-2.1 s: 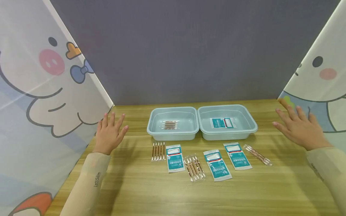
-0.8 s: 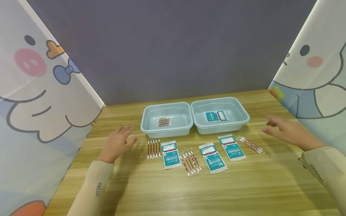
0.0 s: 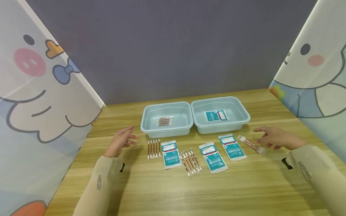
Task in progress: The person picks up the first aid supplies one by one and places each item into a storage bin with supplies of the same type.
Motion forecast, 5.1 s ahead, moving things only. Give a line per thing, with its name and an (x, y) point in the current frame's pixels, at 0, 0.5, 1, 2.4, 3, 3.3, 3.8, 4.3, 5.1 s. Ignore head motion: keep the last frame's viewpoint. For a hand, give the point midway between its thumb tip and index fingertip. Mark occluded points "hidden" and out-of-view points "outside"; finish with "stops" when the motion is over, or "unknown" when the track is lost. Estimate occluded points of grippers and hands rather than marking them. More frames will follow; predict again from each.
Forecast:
narrow clear packet of brown swabs: (251, 145) (251, 145) (252, 144) (251, 144) (251, 139) (248, 136) (243, 133) (237, 129) (219, 123)
left hand: (130, 129) (134, 127) (136, 127) (140, 127) stops
right hand: (258, 138) (255, 143) (253, 146) (253, 147) (252, 142) (249, 139) (246, 135) (239, 131) (221, 125)

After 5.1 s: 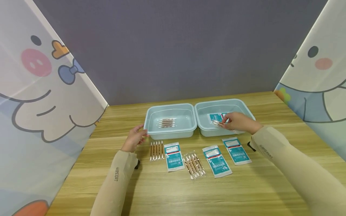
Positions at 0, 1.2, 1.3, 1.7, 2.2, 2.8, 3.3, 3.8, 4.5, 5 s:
narrow clear packet of brown swabs: (223, 125) (198, 120) (196, 119) (187, 116) (178, 116) (175, 117) (173, 114) (173, 113) (172, 125) (172, 125)
right hand: (225, 128) (198, 122) (196, 121) (186, 117) (176, 117) (171, 119) (170, 116) (171, 113) (173, 114) (172, 120)

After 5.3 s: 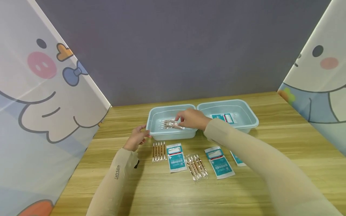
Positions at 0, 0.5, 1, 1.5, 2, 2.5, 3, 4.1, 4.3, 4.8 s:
wide clear packet of brown swabs: (196, 167) (196, 167) (196, 167) (196, 167) (196, 167) (196, 167) (196, 167) (195, 153) (194, 149) (187, 138)
right hand: (177, 125) (186, 133) (191, 142) (191, 153) (192, 158) (192, 162) (192, 160) (196, 159) (195, 154) (189, 142)

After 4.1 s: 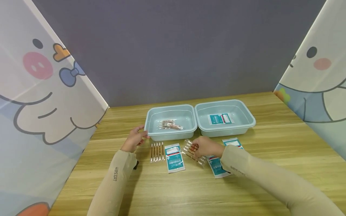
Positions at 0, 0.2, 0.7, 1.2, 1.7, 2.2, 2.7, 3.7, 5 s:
wide clear packet of brown swabs: (194, 153) (192, 149) (186, 138) (177, 127) (175, 118) (175, 117) (174, 118) (178, 124) (178, 124)
right hand: (195, 159) (193, 153) (187, 142) (178, 128) (173, 118) (173, 115) (174, 116) (170, 116) (150, 146)

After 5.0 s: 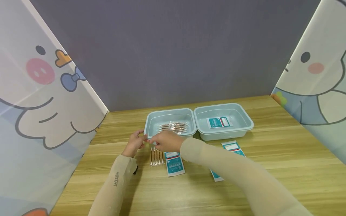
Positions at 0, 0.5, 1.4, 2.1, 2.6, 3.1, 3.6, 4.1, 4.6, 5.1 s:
wide clear packet of brown swabs: (157, 156) (157, 156) (157, 156) (158, 157) (157, 154) (153, 162) (153, 162) (151, 161) (152, 165) (152, 165)
right hand: (150, 149) (153, 153) (150, 161) (157, 170) (155, 166) (151, 171) (155, 166) (157, 164) (154, 169) (154, 168)

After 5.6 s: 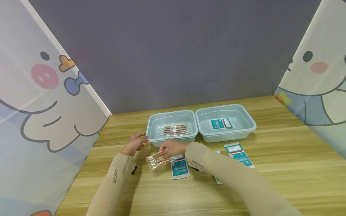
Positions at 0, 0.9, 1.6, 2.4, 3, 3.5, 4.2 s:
wide clear packet of brown swabs: (159, 160) (164, 137) (173, 128) (183, 121) (175, 124) (169, 131) (169, 131)
right hand: (161, 161) (164, 139) (172, 128) (180, 120) (176, 121) (177, 120) (195, 116)

